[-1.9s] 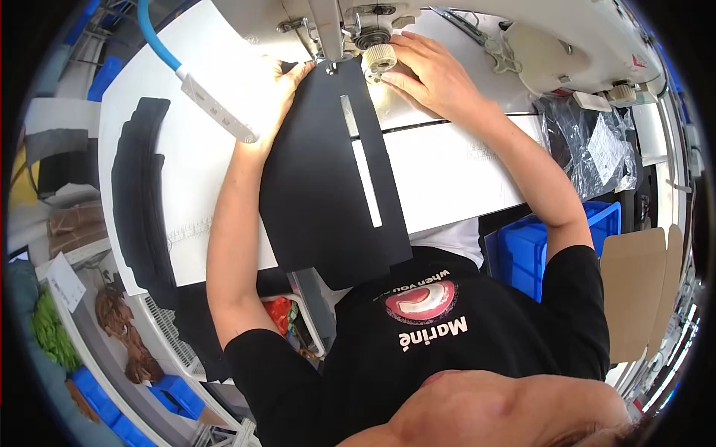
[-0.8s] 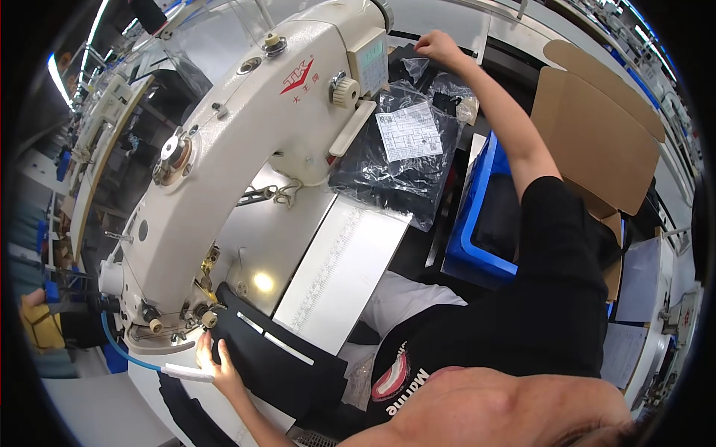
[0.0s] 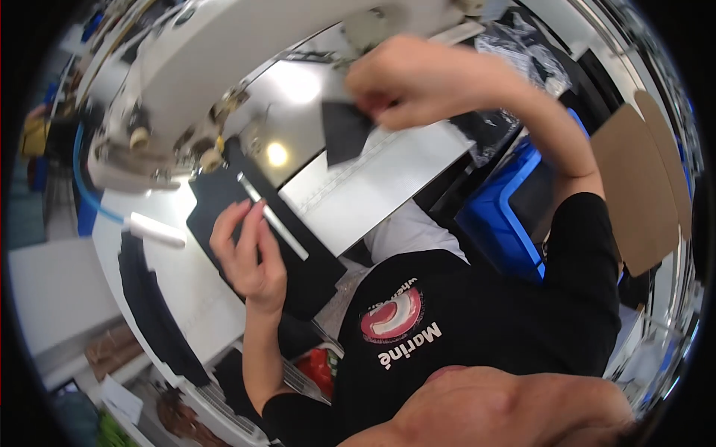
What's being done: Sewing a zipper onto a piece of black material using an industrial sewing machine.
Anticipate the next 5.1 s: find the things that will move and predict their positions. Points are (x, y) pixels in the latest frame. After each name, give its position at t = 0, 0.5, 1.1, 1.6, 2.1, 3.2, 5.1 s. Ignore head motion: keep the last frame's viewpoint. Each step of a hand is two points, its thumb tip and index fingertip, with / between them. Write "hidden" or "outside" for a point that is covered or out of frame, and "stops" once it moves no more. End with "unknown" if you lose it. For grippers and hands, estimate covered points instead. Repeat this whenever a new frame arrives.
dark rectangular lining fabric: (347, 125) (308, 156) (327, 152) (336, 159) (342, 165) (356, 189) (338, 179)
left hand: (259, 223)/(255, 204) (307, 205)/(293, 174) (313, 195)/(308, 183) (308, 217)/(311, 200) (306, 204)/(304, 199) (326, 216)/(296, 192) (305, 175)/(294, 144)
right hand: (388, 113)/(391, 102) (342, 127)/(332, 108) (382, 117)/(382, 81) (413, 144)/(399, 137) (407, 143)/(408, 139) (421, 224)/(418, 223) (528, 36)/(515, 22)

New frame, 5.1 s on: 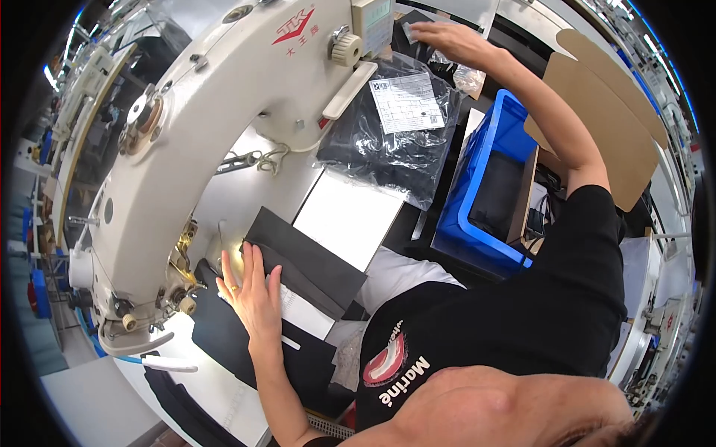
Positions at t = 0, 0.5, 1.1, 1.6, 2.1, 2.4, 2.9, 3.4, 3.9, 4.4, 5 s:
dark rectangular lining fabric: (304, 263) (310, 271) (318, 268) (313, 266) (309, 265) (311, 261) (310, 259) (311, 260) (312, 258) (298, 251) (298, 247)
black zipper: hidden (345, 288) (307, 276) (302, 279) (299, 278) (301, 274) (293, 282) (289, 277) (292, 274) (283, 264) (281, 262)
left hand: (275, 269)/(254, 247) (279, 268)/(261, 251) (280, 275)/(270, 263) (276, 278)/(278, 265) (272, 278)/(270, 264) (276, 280)/(272, 263) (266, 270)/(267, 259) (266, 264)/(261, 254) (256, 260)/(257, 244) stops
right hand: (430, 40)/(412, 32) (297, 271)/(288, 270) (287, 251)/(270, 252) (284, 239)/(264, 241) (285, 253)/(262, 243) (290, 251)/(259, 238) (288, 249)/(261, 239) (287, 246)/(258, 236) (293, 270)/(267, 267) (338, 313)/(329, 309) (328, 315)/(318, 311)

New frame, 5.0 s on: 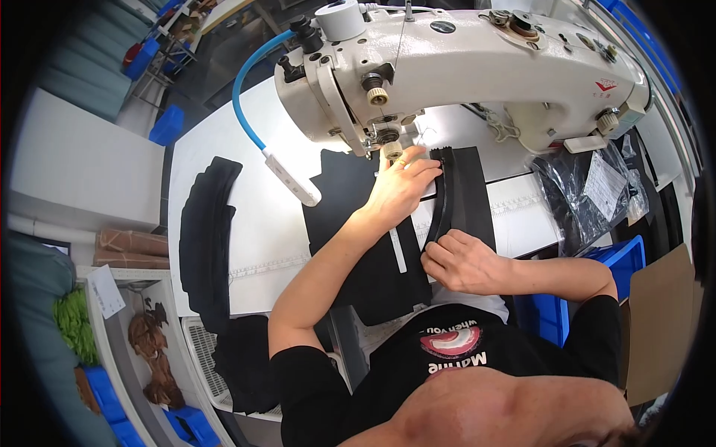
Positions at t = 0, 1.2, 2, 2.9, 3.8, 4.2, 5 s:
dark rectangular lining fabric: (465, 203) (467, 207) (471, 223) (468, 221) stops
black zipper: (442, 201) (450, 211) stops
left hand: (422, 180)/(435, 172) (438, 202)/(436, 168) (442, 225)/(435, 180) (443, 221)/(431, 173) (440, 221)/(432, 175) (440, 227)/(435, 175) (435, 265)/(424, 218)
right hand: (438, 270)/(434, 260) (472, 269)/(467, 262) (452, 203)/(446, 176) stops

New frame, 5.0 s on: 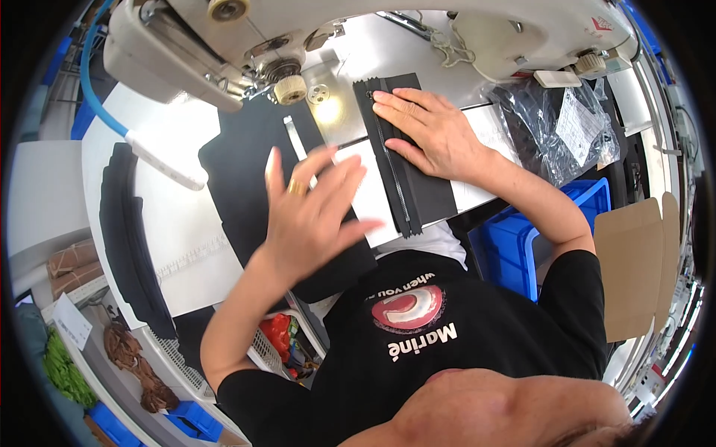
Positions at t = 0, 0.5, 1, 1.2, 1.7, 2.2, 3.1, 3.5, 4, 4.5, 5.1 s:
black panel with zipper slot: (268, 190) (258, 204) (288, 191) (289, 191) (288, 191) (295, 193) stops
dark rectangular lining fabric: (412, 159) (386, 186) (380, 189) (383, 191) (385, 189) (386, 189) (368, 181) stops
black zipper: (388, 159) (359, 190) (361, 194) (361, 196) (361, 195) (365, 197) (330, 181) stops
left hand: (377, 224)/(355, 167) (277, 288)/(270, 257) (321, 279)/(325, 255) (322, 278)/(328, 256) (318, 277)/(326, 255) (321, 283)/(332, 260) (333, 295)/(343, 268) (340, 295)/(346, 266) stops
right hand: (393, 142)/(378, 106) (361, 166)/(345, 132) (360, 178)/(341, 145) (363, 180)/(345, 145) (364, 177)/(342, 144) (365, 177)/(344, 144) (346, 165)/(329, 140) stops

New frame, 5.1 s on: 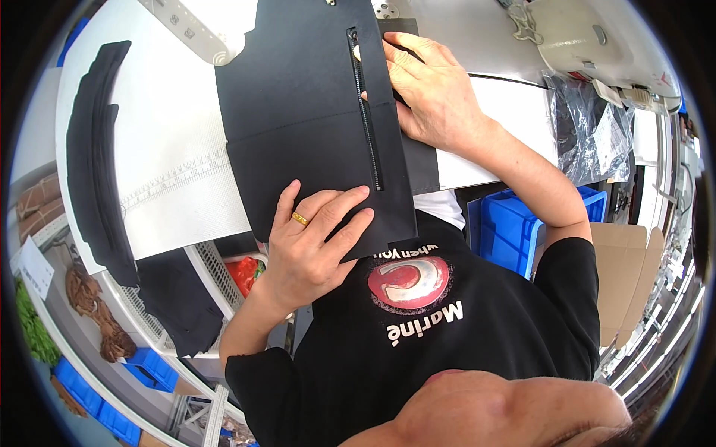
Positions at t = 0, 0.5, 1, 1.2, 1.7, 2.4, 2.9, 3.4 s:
left hand: (351, 250)/(364, 218) (332, 90)/(338, 61) (340, 76)/(343, 50) (339, 78)/(346, 50) (350, 88)/(343, 52) (347, 83)/(346, 51) (352, 89)/(347, 57) (353, 96)/(345, 57)
right hand: (383, 93)/(379, 62) (379, 94)/(371, 59) (377, 97)/(370, 61) (378, 95)/(371, 63) (376, 73)/(375, 39) (371, 71)/(362, 39) (371, 70)/(352, 43) (376, 74)/(371, 43)

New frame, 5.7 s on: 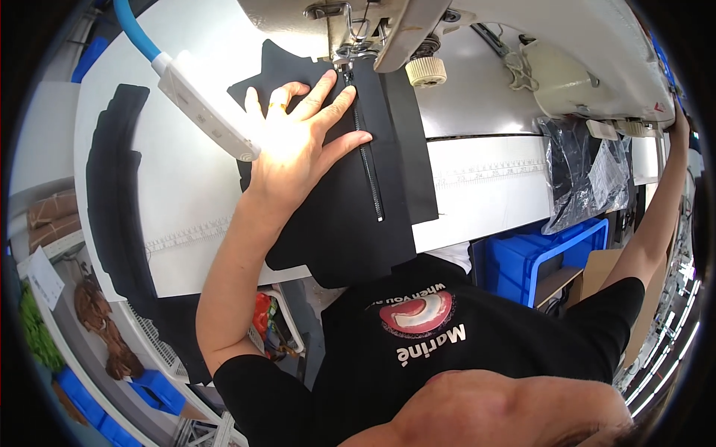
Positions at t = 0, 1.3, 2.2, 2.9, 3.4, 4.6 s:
left hand: (362, 138)/(347, 92) (365, 138)/(349, 92) (361, 136)/(350, 92) (358, 134)/(350, 95) (359, 138)/(349, 97) (336, 117)/(335, 89)

